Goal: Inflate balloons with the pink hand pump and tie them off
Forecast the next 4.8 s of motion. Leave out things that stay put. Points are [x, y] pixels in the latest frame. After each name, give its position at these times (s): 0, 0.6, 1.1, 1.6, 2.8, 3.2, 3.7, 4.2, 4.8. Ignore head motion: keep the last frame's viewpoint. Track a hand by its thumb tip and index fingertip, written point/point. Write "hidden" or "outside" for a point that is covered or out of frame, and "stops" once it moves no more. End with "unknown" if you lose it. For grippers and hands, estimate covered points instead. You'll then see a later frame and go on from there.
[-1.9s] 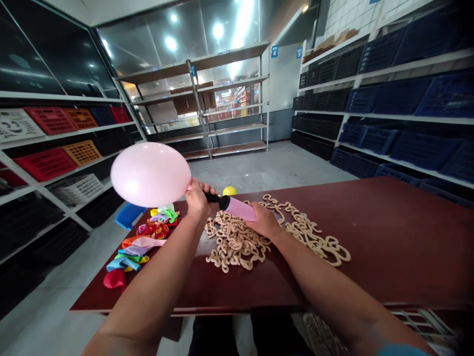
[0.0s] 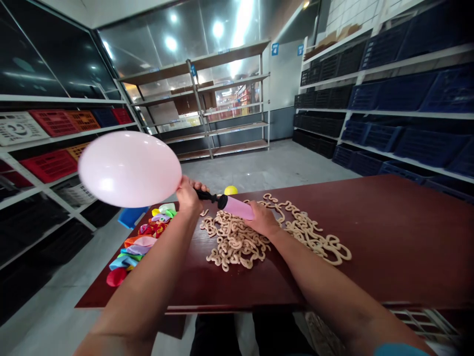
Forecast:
pale pink balloon: [130, 169] [130, 181] [94, 152] [141, 196] [189, 188] [233, 187] [266, 178] [231, 163] [185, 177]
pink and black hand pump: [235, 207] [236, 208] [234, 206] [234, 210] [291, 229] [286, 230] stops
left hand: [189, 174]/[190, 187] [187, 175]/[189, 187] [171, 163]/[171, 174] [189, 187]/[191, 196] [220, 210]/[221, 220] [249, 226]/[242, 220] [248, 223]/[249, 230] [212, 199]/[211, 205] [190, 203]/[192, 208]
right hand: [248, 218]/[247, 205] [247, 218]/[247, 206] [245, 218]/[247, 205] [245, 221]/[249, 206] [247, 219]/[246, 210] [237, 230]/[232, 214] [244, 215]/[239, 220] [235, 222]/[233, 213] [232, 232]/[225, 228]

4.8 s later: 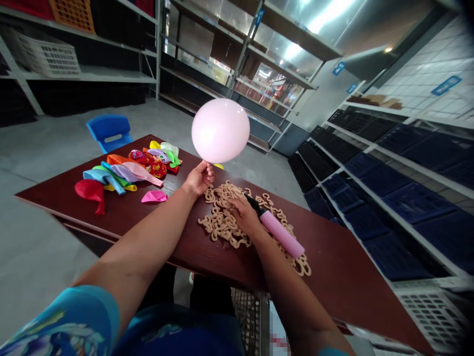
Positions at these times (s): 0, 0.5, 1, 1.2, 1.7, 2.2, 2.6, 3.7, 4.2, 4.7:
pale pink balloon: [221, 131] [224, 134] [214, 137] [243, 143] [227, 138] [209, 131] [249, 141] [232, 151] [264, 164] [238, 155]
short tan string: hidden [242, 186] [239, 180] [226, 184] [223, 177] [211, 169] [223, 176] stops
left hand: [207, 160]/[207, 166] [210, 162]/[210, 167] [218, 164]/[219, 169] [227, 172]/[228, 179] unknown
right hand: [232, 209]/[226, 202] [246, 187]/[241, 182] [244, 178]/[240, 177] [232, 187]/[227, 185] [235, 189]/[232, 188] [240, 188]/[238, 183] [232, 186]/[228, 189] unknown

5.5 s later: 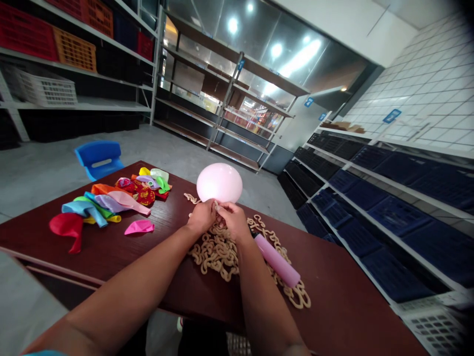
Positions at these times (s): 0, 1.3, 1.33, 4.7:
left hand: [216, 204]/[219, 205] [217, 202]/[219, 208] [218, 202]/[220, 208] [161, 195]/[158, 193]

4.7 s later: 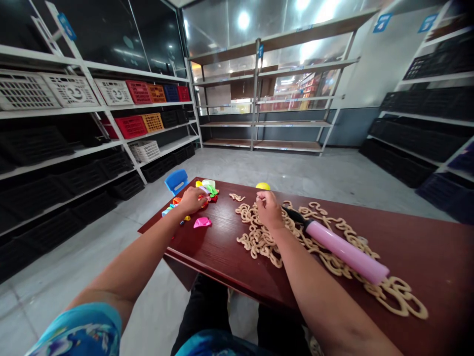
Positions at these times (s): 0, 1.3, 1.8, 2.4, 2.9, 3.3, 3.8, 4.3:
pink and black hand pump: [333, 243] [333, 243] [322, 232] [270, 221] [261, 214] [259, 209] [262, 213] [264, 209]
pink balloon: hidden [231, 194] [218, 197] [219, 195] [216, 198] [217, 199] stops
left hand: [208, 198]/[205, 196] [237, 195]/[237, 192] [229, 189]/[228, 184] [232, 188]/[229, 181] [231, 186]/[228, 183] [223, 184]/[227, 190] [220, 185]/[230, 195] [227, 183]/[233, 189]
right hand: [260, 199]/[258, 195] [254, 201]/[252, 199] [319, 240]/[325, 228] [270, 229]/[271, 214] [260, 221]/[264, 207] [259, 217]/[261, 202] [259, 219]/[260, 203] [261, 218]/[264, 201]

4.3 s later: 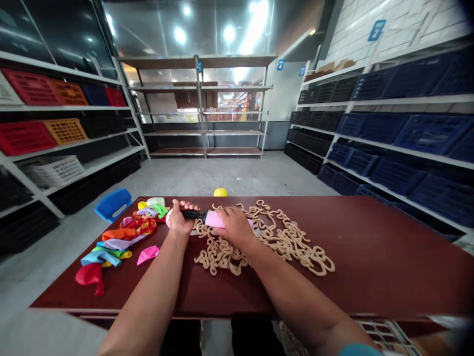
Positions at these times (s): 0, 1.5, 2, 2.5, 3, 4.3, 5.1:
pink and black hand pump: [218, 220] [223, 210] [224, 210] [216, 215] [214, 219] [225, 205] [228, 203]
pink balloon: [170, 219] [150, 174] [92, 137] [142, 165] [61, 124] [146, 148] [101, 152]
left hand: [176, 199]/[183, 205] [189, 182]/[184, 181] [150, 153]/[144, 152] [186, 175]/[182, 180] [138, 148]/[133, 152] [193, 170]/[189, 172] [162, 165]/[156, 165]
right hand: [216, 229]/[217, 210] [223, 221]/[227, 212] [224, 219]/[230, 210] [220, 221]/[226, 211] [224, 221]/[229, 209] [227, 217]/[232, 209] [231, 216]/[233, 209]

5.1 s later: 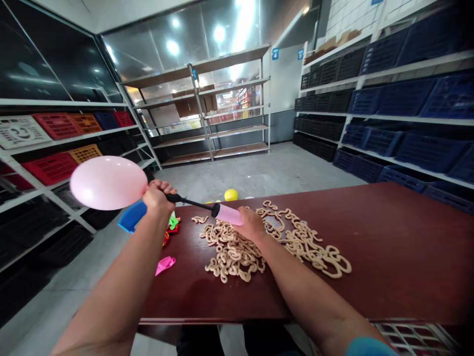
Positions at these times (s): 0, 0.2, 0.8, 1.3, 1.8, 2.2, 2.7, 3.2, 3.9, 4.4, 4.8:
pink balloon: [109, 183] [146, 186] [85, 162] [142, 187] [103, 174] [148, 181] [94, 171] [132, 185] [137, 188] [94, 173] [139, 193]
left hand: [164, 184]/[158, 185] [191, 191]/[187, 194] [151, 174]/[145, 176] [190, 192]/[186, 195] [163, 182]/[158, 182] [195, 190]/[191, 192] [158, 182]/[153, 184] [183, 190]/[180, 194] [191, 192]/[188, 197] [162, 185]/[157, 186] [189, 194]/[187, 198]

